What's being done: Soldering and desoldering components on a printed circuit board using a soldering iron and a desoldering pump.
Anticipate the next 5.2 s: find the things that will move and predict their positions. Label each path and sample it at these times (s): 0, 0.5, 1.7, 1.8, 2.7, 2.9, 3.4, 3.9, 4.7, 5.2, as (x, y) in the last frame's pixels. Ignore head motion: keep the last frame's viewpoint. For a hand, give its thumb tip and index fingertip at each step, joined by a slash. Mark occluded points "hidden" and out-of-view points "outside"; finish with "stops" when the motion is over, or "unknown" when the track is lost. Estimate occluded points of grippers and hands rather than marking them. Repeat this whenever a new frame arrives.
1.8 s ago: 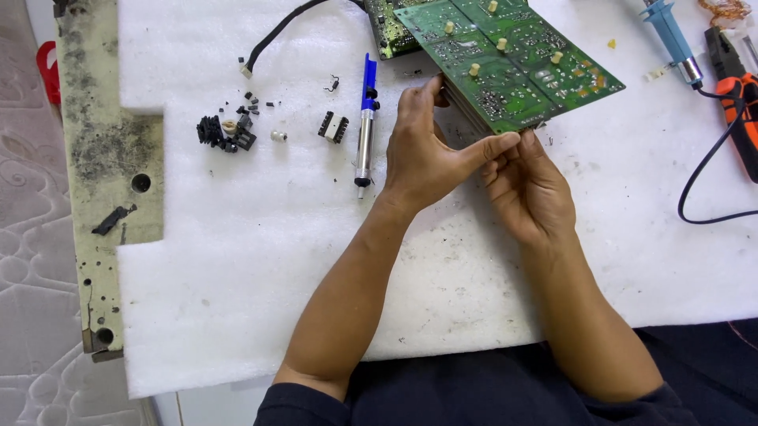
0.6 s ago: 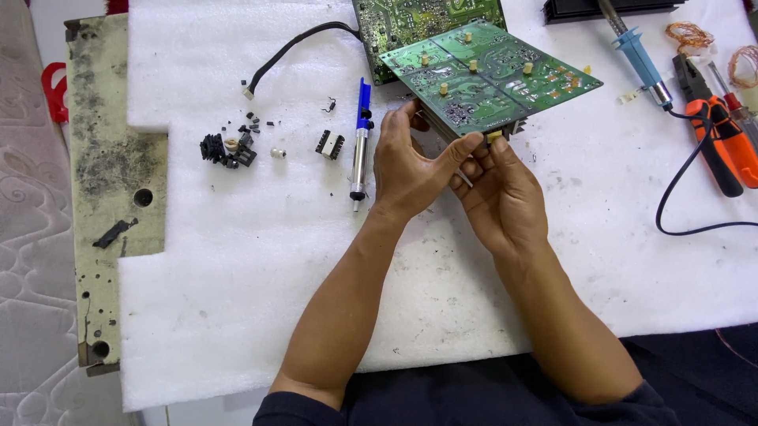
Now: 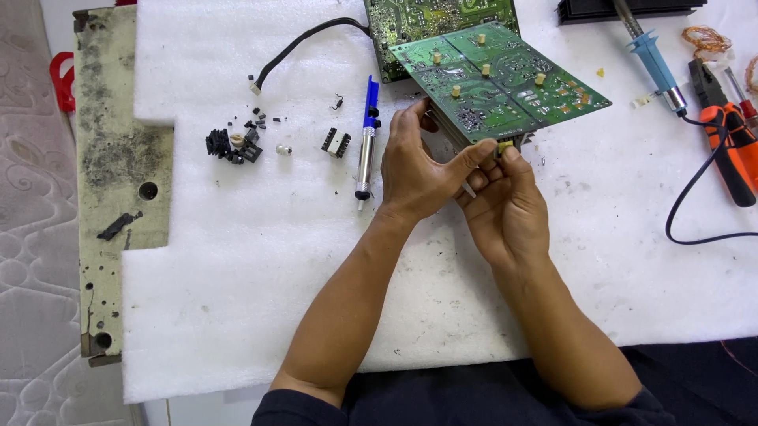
green circuit board with white pegs and heatsinks: (499, 84) (503, 82) (500, 84) (500, 83) (502, 87) (502, 86) (499, 84) (504, 85) (505, 81) (519, 78)
left hand: (486, 151)/(425, 106) (495, 154)/(432, 103) (496, 155)/(429, 99) (496, 156)/(429, 98) (493, 163)/(429, 106) (496, 163)/(429, 103) (498, 157)/(428, 100) (497, 159)/(431, 103) (503, 155)/(413, 72) (512, 153)/(482, 133)
right hand: (510, 152)/(496, 161) (519, 148)/(511, 161) (512, 154)/(498, 170) (511, 153)/(502, 169) (501, 162)/(501, 168) (504, 159)/(501, 167) (501, 162)/(493, 173) (513, 158)/(505, 169) (497, 156)/(507, 173) (498, 151)/(504, 148)

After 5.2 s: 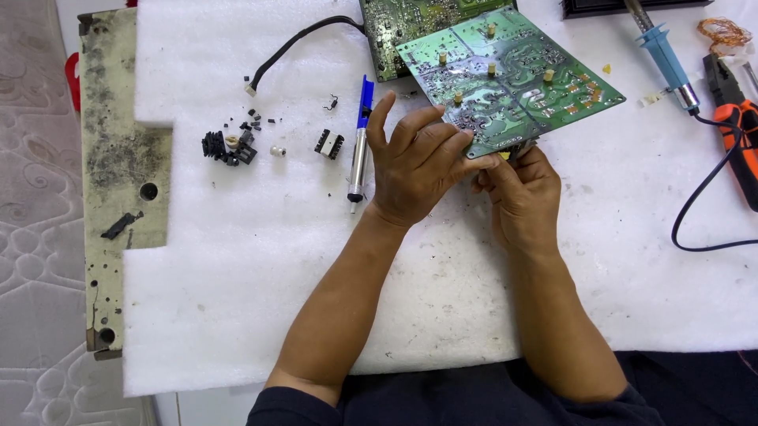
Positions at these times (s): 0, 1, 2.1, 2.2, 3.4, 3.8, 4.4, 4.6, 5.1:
green circuit board with white pegs and heatsinks: (509, 80) (495, 81) (501, 67) (500, 67) (491, 73) stops
blue-handled soldering iron: hidden hidden (663, 29) (669, 28) (626, 187) stops
small yellow and black transformer: (505, 155) (477, 153) (472, 147) (472, 147) stops
left hand: (500, 158)/(469, 138) (474, 137)/(459, 154) (479, 162)/(469, 128) (477, 159)/(467, 128) stops
right hand: (490, 154)/(498, 152) (480, 158)/(468, 178) (693, 35)/(665, 35) (696, 32)/(672, 34) (676, 190)/(648, 191) (672, 188)/(644, 190) (670, 186)/(640, 189) (672, 183)/(635, 188) (681, 183)/(645, 194)

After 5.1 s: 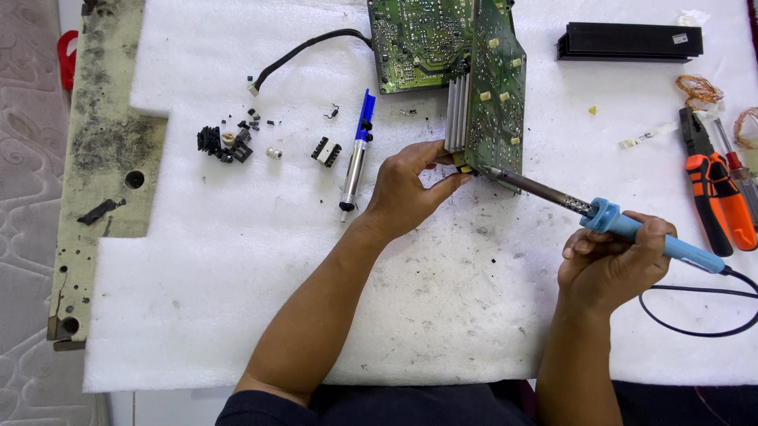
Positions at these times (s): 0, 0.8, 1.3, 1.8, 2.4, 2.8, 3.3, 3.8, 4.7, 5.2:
green circuit board with white pegs and heatsinks: (493, 98) (492, 100) (498, 100) (496, 101) (496, 101) (497, 101) (497, 100) (502, 116) (503, 111) (505, 109)
blue-handled soldering iron: (606, 218) (606, 227) (600, 222) (605, 209) (592, 204) (587, 202) (586, 201) (597, 207) (558, 152) (560, 158)
small yellow and black transformer: (463, 166) (463, 172) (461, 169) (463, 171) (463, 171) (464, 172) (464, 172) (470, 180) (469, 167) (474, 164)
left hand: (467, 178)/(461, 148) (472, 189)/(463, 166) (465, 183)/(450, 170) (468, 185)/(450, 171) (466, 185)/(450, 172) (467, 184)/(449, 173) (467, 184)/(450, 173) (476, 196)/(467, 180) (478, 177)/(464, 168) (482, 171)/(476, 162)
right hand: (657, 220)/(624, 227) (653, 233)/(633, 234) (645, 224)/(623, 226) (643, 208)/(618, 215) (632, 201)/(605, 209) (624, 197)/(600, 210) (622, 195)/(596, 211) (632, 199)/(608, 216) (505, 183)/(527, 187) (508, 179)/(527, 191)

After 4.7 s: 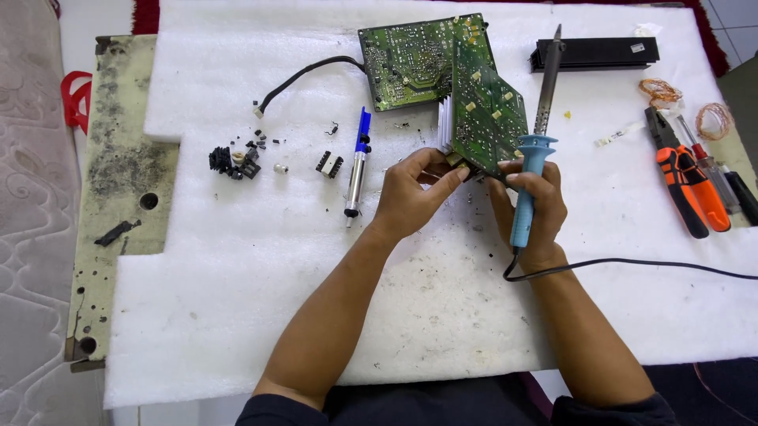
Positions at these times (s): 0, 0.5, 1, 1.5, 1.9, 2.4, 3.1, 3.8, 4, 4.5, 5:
blue-handled soldering iron: (537, 146) (539, 151) (537, 150) (531, 150) (533, 151) (536, 154) (532, 149) (663, 199) (610, 213) (581, 217) (579, 216)
small yellow and black transformer: (459, 166) (464, 163) (463, 166) (458, 166) (457, 172) (466, 181) (461, 172) (463, 180) stops
left hand: (469, 173)/(455, 167) (472, 168)/(466, 161) (474, 174)/(463, 169) (467, 172)/(454, 168) (468, 181)/(447, 177) (471, 183)/(464, 182) (471, 180)/(455, 174) (467, 189)/(448, 185) stops
right hand: (493, 177)/(513, 179) (495, 174)/(513, 183) (496, 174)/(516, 182) (493, 172)/(512, 180) (494, 178)/(515, 183) (499, 178)/(519, 184) (495, 177)/(515, 178) (746, 237)/(694, 199) (676, 220)/(628, 216) (636, 218)/(597, 217) (634, 218)/(594, 215)

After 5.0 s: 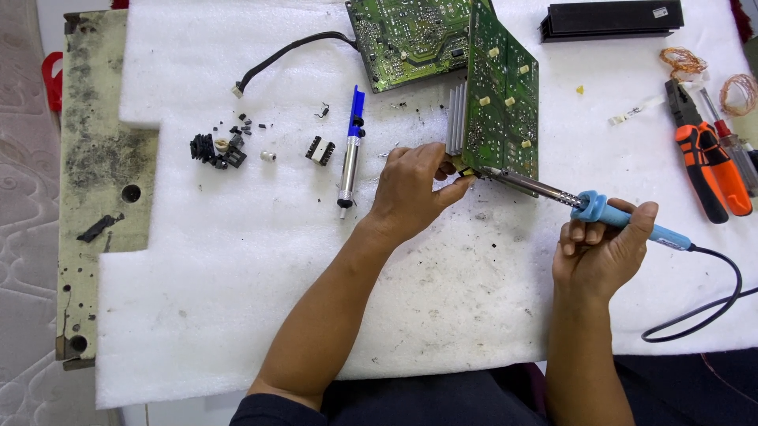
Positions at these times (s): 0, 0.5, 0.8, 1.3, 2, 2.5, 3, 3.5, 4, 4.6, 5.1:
green circuit board with white pegs and heatsinks: (500, 101) (500, 99) (498, 100) (499, 100) (494, 101) (492, 103) (492, 103) (489, 103) (489, 104) (492, 106) (486, 115)
blue-handled soldering iron: (593, 207) (592, 215) (591, 229) (589, 225) (587, 228) (584, 239) (581, 240) (570, 243) (563, 235) (602, 211) (696, 98)
small yellow and black transformer: (463, 168) (463, 169) (461, 168) (456, 170) (454, 170) (452, 171) (452, 171) (449, 174) (442, 181) (447, 175) (433, 192)
left hand: (471, 181)/(449, 171) (470, 181)/(448, 170) (473, 184)/(445, 171) (466, 185)/(439, 177) (462, 186)/(437, 179) (461, 188)/(436, 180) (461, 188)/(435, 180) (461, 192)/(432, 183) (444, 195)/(424, 184) (452, 189)/(430, 180) (431, 204)/(419, 190)
right hand: (655, 209)/(609, 206) (644, 209)/(604, 214) (637, 228)/(609, 235) (638, 222)/(612, 228) (638, 229)/(614, 233) (630, 251)/(616, 246) (625, 256)/(613, 247) (600, 258)/(601, 250) (591, 247)/(592, 240) (648, 207)/(623, 214) (750, 123)/(710, 98)

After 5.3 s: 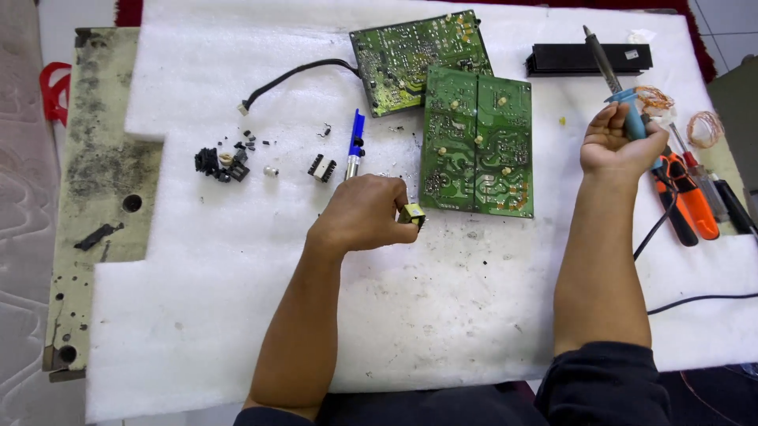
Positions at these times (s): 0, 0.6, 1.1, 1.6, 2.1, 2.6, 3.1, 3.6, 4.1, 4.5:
green circuit board with white pegs and heatsinks: (477, 142) (477, 142) (478, 141) (441, 112) (445, 112) (445, 112) (445, 112) (446, 111) (449, 111) (459, 98)
small yellow and black transformer: (412, 214) (395, 132) (415, 141) (398, 127) (310, 122) (322, 136) stops
left hand: (405, 232)/(396, 218) (391, 135)/(390, 144) (412, 143)/(415, 149) (401, 133)/(397, 127) (313, 132)/(297, 117) (305, 118)/(303, 109) (386, 137)/(355, 119) (428, 186)/(395, 147) (422, 182)/(406, 150) (447, 170)/(424, 132)
right hand: (648, 122)/(632, 108) (635, 116)/(601, 109) (544, 158)/(558, 142) (496, 114)/(503, 102) (520, 123)/(529, 109) (514, 128)/(520, 114) (508, 129)/(513, 117) (513, 126)/(515, 119) (511, 123)/(506, 117) (460, 171)/(485, 106)

